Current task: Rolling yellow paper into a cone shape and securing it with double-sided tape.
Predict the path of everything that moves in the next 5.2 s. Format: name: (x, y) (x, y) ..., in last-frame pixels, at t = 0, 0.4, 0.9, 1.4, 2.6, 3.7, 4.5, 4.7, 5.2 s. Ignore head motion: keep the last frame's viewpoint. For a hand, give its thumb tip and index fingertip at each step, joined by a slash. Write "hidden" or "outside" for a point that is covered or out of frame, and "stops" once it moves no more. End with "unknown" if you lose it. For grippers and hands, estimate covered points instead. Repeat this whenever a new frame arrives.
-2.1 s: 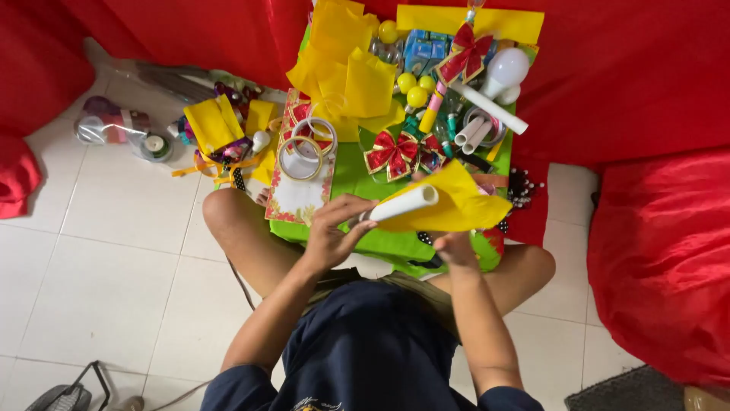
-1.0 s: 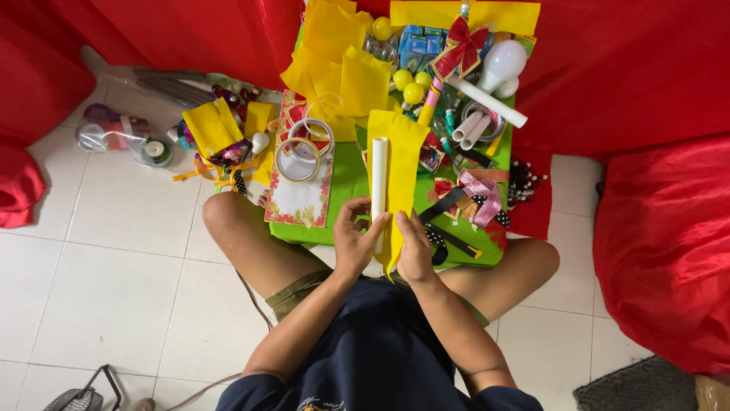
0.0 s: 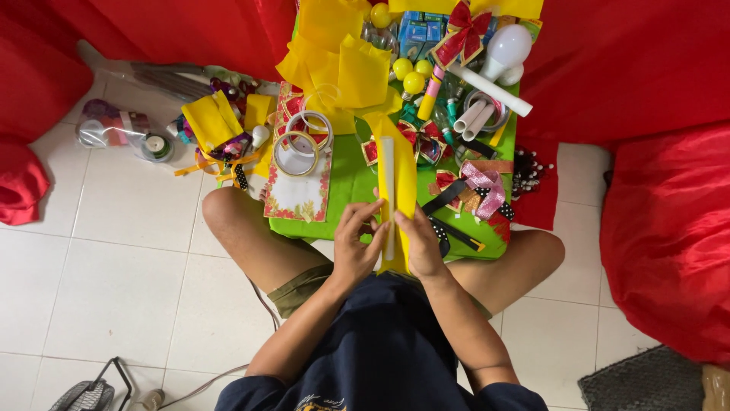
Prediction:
yellow paper sheet: (400, 188) (393, 202) (371, 221) (378, 226) (385, 235) (349, 198) (355, 204) (355, 202) (343, 202)
white plastic tube: (389, 196) (387, 208) (370, 234) (377, 237) (390, 250) (356, 214) (361, 223) (367, 224) (354, 217)
left hand: (385, 223)/(380, 197) (375, 223)/(384, 209) (355, 208)/(353, 186) (255, 198)/(257, 174) (313, 210)/(318, 209) (348, 210)/(344, 202) (356, 223)/(352, 214) (362, 224)/(359, 216) (362, 216)/(353, 206)
right hand: (392, 211)/(386, 185) (390, 234)/(386, 209) (382, 263)/(367, 240) (392, 268)/(376, 242) (415, 270)/(390, 246) (396, 245)/(414, 222) (426, 229)/(434, 216) (395, 256)/(401, 196) (379, 241)/(378, 198)

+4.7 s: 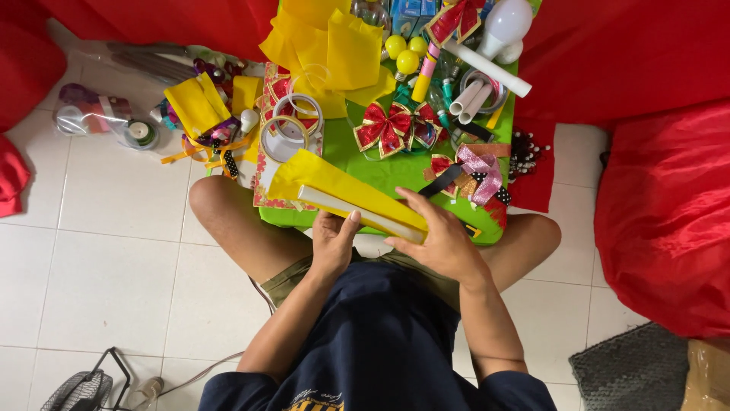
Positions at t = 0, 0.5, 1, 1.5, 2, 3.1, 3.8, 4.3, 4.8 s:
yellow paper sheet: (348, 191) (336, 191) (332, 191) (334, 195) (338, 194) (358, 197) stops
white plastic tube: (360, 213) (347, 206) (333, 200) hidden hidden hidden hidden hidden hidden
left hand: (356, 213)/(353, 204) (356, 204)/(346, 194) (357, 203)/(346, 190) (365, 212)/(349, 196) (362, 208)/(351, 188) (349, 210)/(357, 206) (337, 220)/(328, 207) (335, 218)/(323, 204) (336, 216)/(321, 205)
right hand: (390, 246)/(396, 183) (374, 230)/(371, 186) (360, 220)/(364, 184) (368, 222)/(370, 185) (374, 222)/(384, 202) (373, 206)/(369, 198) (395, 206)/(396, 191) stops

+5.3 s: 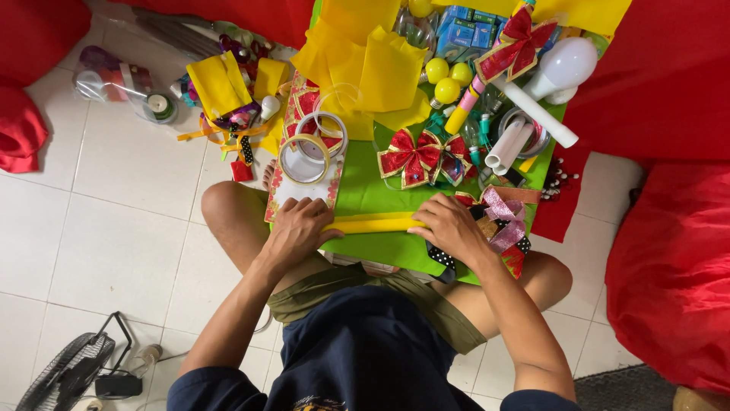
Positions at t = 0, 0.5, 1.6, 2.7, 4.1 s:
yellow paper sheet: (373, 223) (373, 218) (371, 226) (358, 228) (358, 228)
tan-edged tape roll: (303, 159) (303, 159) (303, 159) (301, 158) (305, 183)
left hand: (345, 234)/(328, 224) (342, 223)/(333, 217) (355, 241)/(360, 231) (323, 192)/(317, 178) (318, 216)/(314, 203)
right hand: (412, 229)/(415, 219) (413, 221)/(411, 214) (511, 238)/(516, 235) (439, 247)/(441, 238) (407, 254)/(406, 245)

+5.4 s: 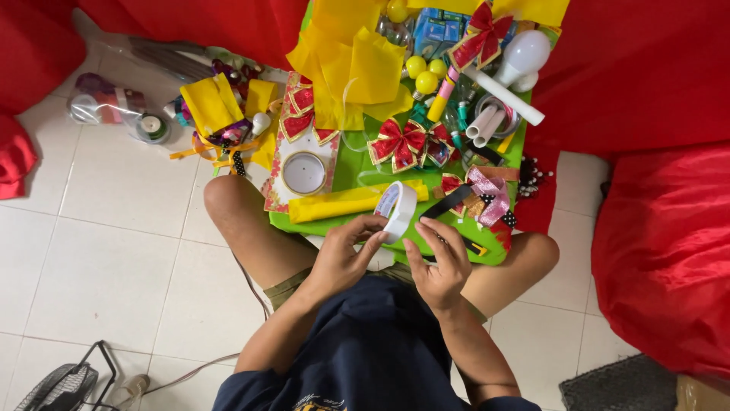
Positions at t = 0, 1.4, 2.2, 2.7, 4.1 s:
white double-sided tape roll: (396, 212) (398, 219) (378, 208) (355, 199) (360, 202)
black and yellow utility knife: (473, 245) (473, 245) (473, 245) (457, 232) (413, 243)
left hand: (386, 235)/(392, 222) (395, 243)/(395, 225) (376, 229)/(373, 214) (352, 219)/(349, 206) (360, 238)/(356, 217)
right hand: (405, 238)/(416, 224) (404, 241)/(402, 241) (454, 232)/(453, 224) (464, 247)/(459, 233) (431, 255)/(423, 237)

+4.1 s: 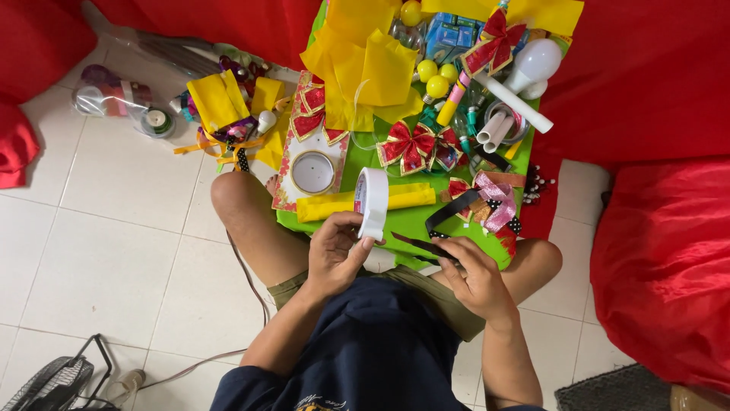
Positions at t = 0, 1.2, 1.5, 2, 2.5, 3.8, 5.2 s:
white double-sided tape roll: (372, 203) (375, 199) (375, 201) (375, 202) (374, 199) (370, 198) (358, 195)
black and yellow utility knife: (428, 247) (419, 244) (421, 242) (417, 240) (416, 238) (410, 237) (435, 231)
left hand: (371, 240)/(367, 219) (370, 232)/(365, 213) (374, 236)/(369, 216) (373, 234)/(368, 215) (373, 233)/(369, 216) (370, 229)/(365, 215) (355, 223)/(352, 209)
right hand: (441, 259)/(433, 241) (436, 253)/(434, 239) (430, 249)/(430, 236) (429, 247)/(426, 234) (423, 244)/(419, 232) (419, 244)/(416, 232) (435, 240)/(438, 230)

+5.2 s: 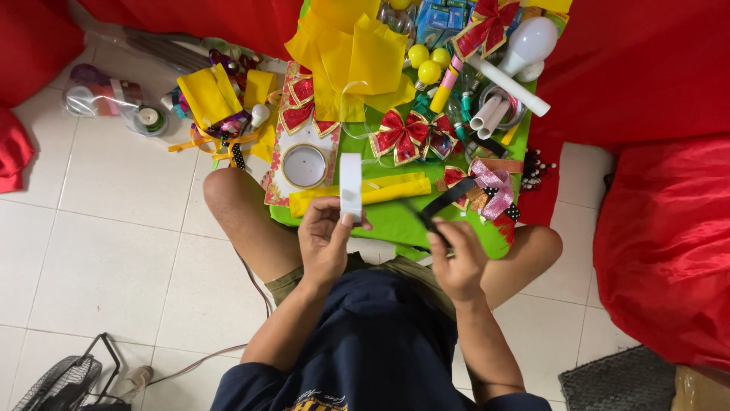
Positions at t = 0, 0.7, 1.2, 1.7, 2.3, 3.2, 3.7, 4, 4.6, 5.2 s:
yellow paper sheet: (367, 192) (367, 192) (367, 192) (367, 192) (367, 192) (348, 185) (356, 185) (360, 187) stops
white double-sided tape roll: (350, 187) (290, 149) (300, 155) stops
black and yellow utility knife: (428, 223) (460, 224) (464, 230) (457, 224) stops
small piece of double-sided tape: hidden hidden hidden hidden (389, 235) (417, 224) (412, 229) (410, 230) hidden hidden
left hand: (349, 216)/(345, 202) (319, 181)/(303, 157) (326, 187)/(314, 166) (346, 192)/(343, 186) (385, 234)/(380, 228) (358, 212)/(361, 195) (342, 208)/(355, 197) (341, 210)/(357, 202) (354, 216)/(363, 210) (365, 216)/(371, 206)
right hand: (430, 231)/(434, 220) (460, 231)/(464, 234) (472, 239)/(463, 224) (466, 235)/(461, 218) (399, 242)/(395, 230) (425, 224)/(421, 220) (418, 227)/(416, 224) (417, 230)/(415, 226) (392, 212)/(392, 205) (382, 207)/(382, 203)

